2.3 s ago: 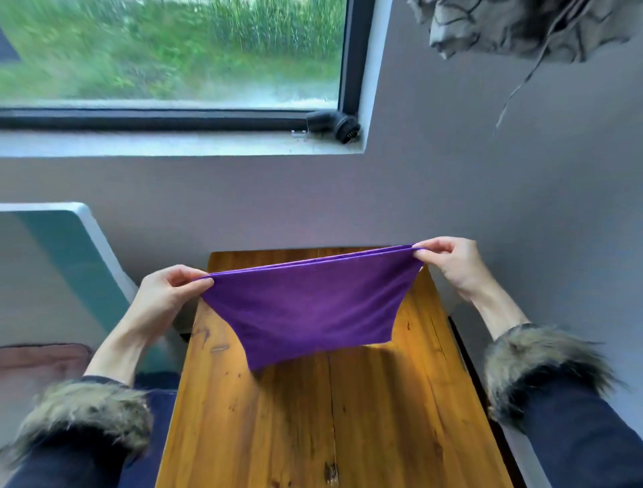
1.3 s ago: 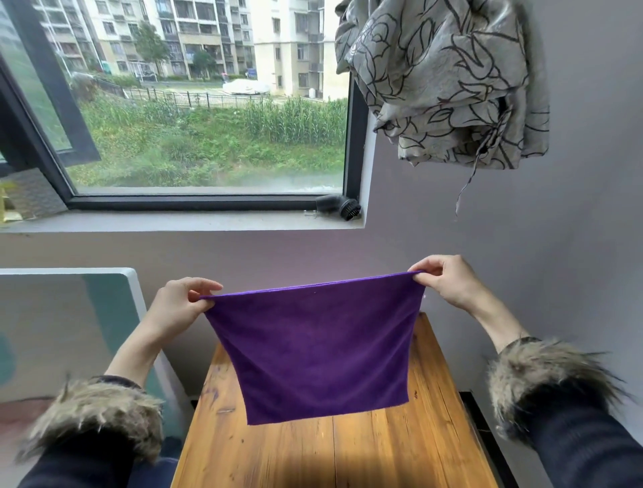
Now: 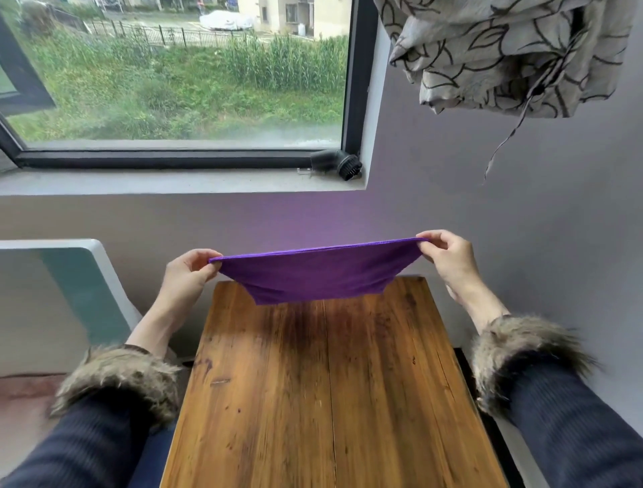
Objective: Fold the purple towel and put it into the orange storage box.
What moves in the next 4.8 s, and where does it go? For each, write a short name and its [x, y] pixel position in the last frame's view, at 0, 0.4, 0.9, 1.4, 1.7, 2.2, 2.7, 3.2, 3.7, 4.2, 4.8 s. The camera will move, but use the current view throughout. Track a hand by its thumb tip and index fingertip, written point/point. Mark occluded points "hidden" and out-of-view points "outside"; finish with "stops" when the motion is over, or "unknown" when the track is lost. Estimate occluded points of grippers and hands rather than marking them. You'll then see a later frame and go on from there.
purple towel: [320, 272] [323, 414] [328, 445] [328, 433] stops
left hand: [219, 265]/[224, 258] [230, 443]/[235, 438] [239, 433]/[243, 434] [256, 389]/[257, 387] [254, 391]/[256, 388] [253, 397]/[248, 400] [242, 427]/[239, 433] [301, 416]/[298, 393] [287, 448]/[282, 419] [248, 442]/[236, 445] [252, 440]/[249, 441]
right hand: [418, 244]/[413, 239] [425, 425]/[419, 421] [419, 422]/[413, 416] [400, 387]/[396, 384] [398, 384]/[394, 380] [394, 391]/[402, 385] [405, 409]/[406, 410] [360, 411]/[362, 388] [373, 438]/[375, 412] [322, 442]/[322, 416] [315, 443]/[320, 416]

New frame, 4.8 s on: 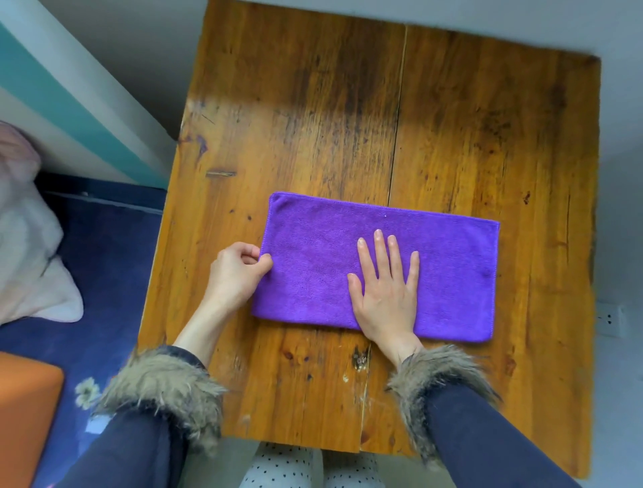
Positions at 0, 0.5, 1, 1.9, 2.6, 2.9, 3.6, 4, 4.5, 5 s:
purple towel: [370, 264] [386, 273] [443, 276] [435, 271] [442, 276] [442, 276] [438, 274] [442, 274] [419, 293] outside
left hand: [268, 255]/[264, 256] [315, 257]/[312, 240] [464, 271]/[458, 251] [428, 275]/[423, 239] [429, 262]/[428, 225] [429, 265]/[430, 229] [383, 259]/[377, 249] [396, 256]/[389, 250] [355, 276]/[353, 273] outside
right hand: [354, 275]/[364, 243] [388, 267]/[390, 233] [498, 310]/[481, 300] [484, 289]/[484, 295] [464, 256]/[475, 226] [462, 258]/[475, 225] [482, 266]/[479, 286] [478, 264]/[481, 269] [462, 264]/[455, 257] [87, 392]/[69, 373]

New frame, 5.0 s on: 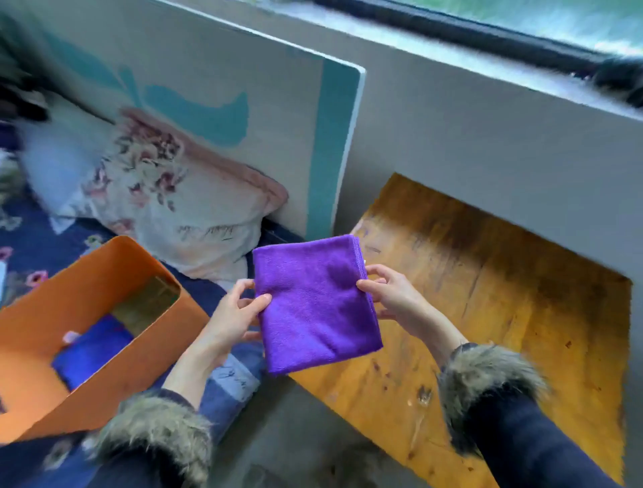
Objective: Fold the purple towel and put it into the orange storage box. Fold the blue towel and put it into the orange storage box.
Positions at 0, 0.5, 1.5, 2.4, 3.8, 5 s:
purple towel: [316, 302] [39, 334] [69, 350] [81, 342] [81, 342] hidden
left hand: [269, 296]/[268, 291] outside [43, 371]/[35, 376] [99, 391]/[68, 351] [184, 377]/[207, 325] unknown
right hand: [358, 285]/[354, 276] [99, 293]/[98, 285] [103, 334]/[105, 331] [125, 356]/[97, 330] [225, 415]/[279, 375] unknown

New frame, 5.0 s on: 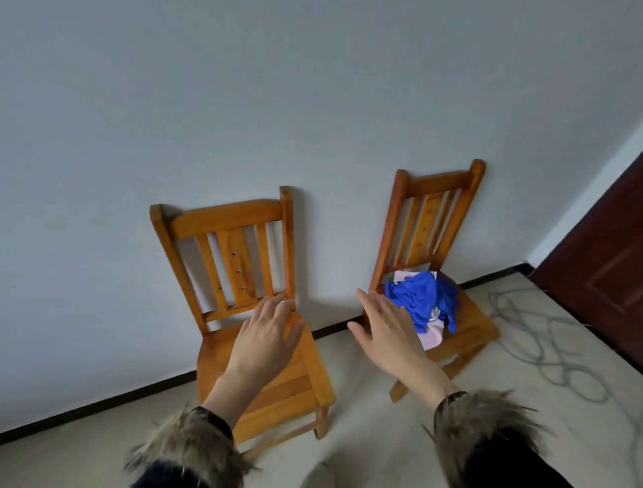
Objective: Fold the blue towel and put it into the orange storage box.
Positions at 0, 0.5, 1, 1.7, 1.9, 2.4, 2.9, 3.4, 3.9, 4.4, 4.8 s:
blue towel: [414, 297] [414, 297] [414, 297] [415, 291] [415, 277] [429, 234] [394, 229] [227, 340] outside outside outside
pink towel with striped border: [430, 335] [430, 335] [430, 335] [427, 321] [428, 311] [424, 312] [424, 312] hidden hidden hidden hidden
left hand: [303, 318]/[293, 296] [407, 267]/[404, 258] [434, 273]/[429, 267] [419, 274]/[419, 273] [413, 256]/[414, 256] [438, 208]/[441, 207] [380, 193]/[384, 184] [173, 336]/[173, 327] outside unknown
right hand: [349, 318]/[359, 285] [447, 280]/[455, 264] [464, 269]/[465, 262] [441, 276]/[439, 282] [447, 272]/[446, 278] [438, 229]/[430, 221] [395, 199]/[401, 193] [225, 279]/[235, 283] outside outside unknown

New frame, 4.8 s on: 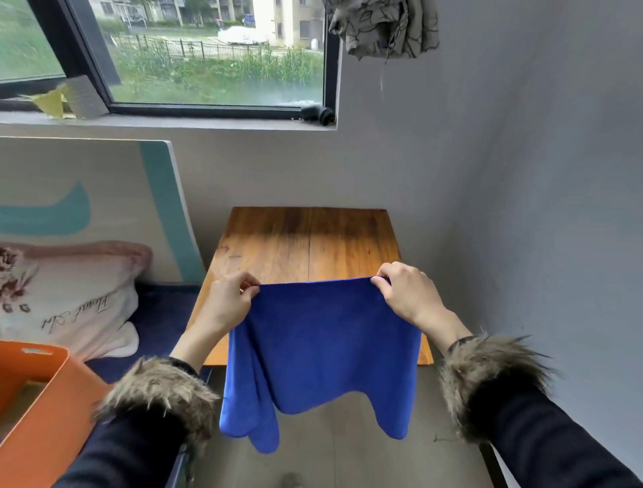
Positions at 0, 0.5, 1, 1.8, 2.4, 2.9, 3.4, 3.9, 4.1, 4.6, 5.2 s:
blue towel: [320, 342] [310, 297] [316, 281] [314, 276] [287, 280] [289, 278] [281, 260] [289, 279] [289, 279] [289, 279] [303, 278]
left hand: [254, 285]/[259, 287] [270, 241]/[269, 244] [284, 234]/[286, 235] [247, 278]/[250, 276] [219, 272]/[226, 271] [223, 262]/[223, 259] [230, 230]/[232, 224] [252, 262]/[251, 248] [279, 273]/[279, 258] [337, 310]/[335, 278] [336, 312]/[336, 277]
right hand: [375, 271]/[378, 277] [351, 239]/[352, 246] [346, 227]/[345, 229] [293, 299]/[296, 286] [284, 289]/[291, 274] [264, 288]/[273, 261] [264, 288]/[273, 260] [267, 282]/[276, 261] [301, 271]/[308, 264] [360, 298]/[365, 282] [390, 288]/[394, 291]

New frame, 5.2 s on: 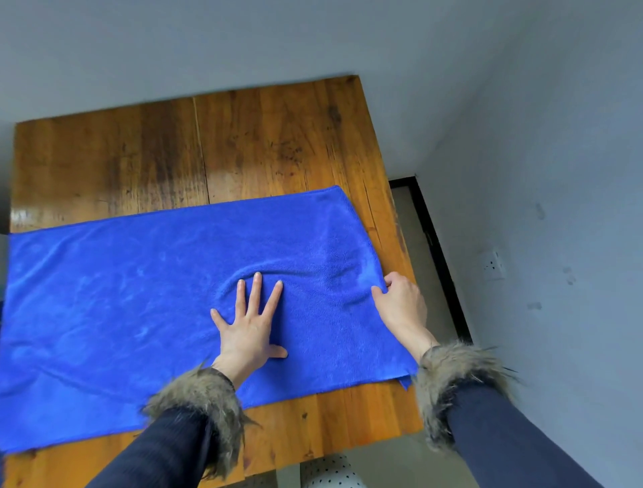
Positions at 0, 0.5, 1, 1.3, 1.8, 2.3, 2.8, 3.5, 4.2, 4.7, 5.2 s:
blue towel: [206, 312] [200, 314] [205, 312] [221, 308] [224, 310] [246, 309] [220, 309] [213, 306] [65, 353] outside [79, 335]
left hand: [287, 350]/[276, 280] [277, 306]/[279, 289] [313, 304]/[307, 273] [315, 309]/[307, 276] [322, 322]/[307, 275] [320, 321]/[308, 275] [336, 325]/[337, 319] [350, 324]/[351, 330] [134, 346]/[124, 354] outside [28, 389]/[21, 359]
right hand: [379, 284]/[384, 285] [357, 262]/[353, 263] [393, 218]/[393, 220] [405, 193]/[411, 189] [391, 274]/[415, 272] [427, 245]/[430, 254] [367, 257]/[374, 261] [350, 216]/[348, 216] [170, 200]/[190, 222] outside [112, 266]/[121, 238]

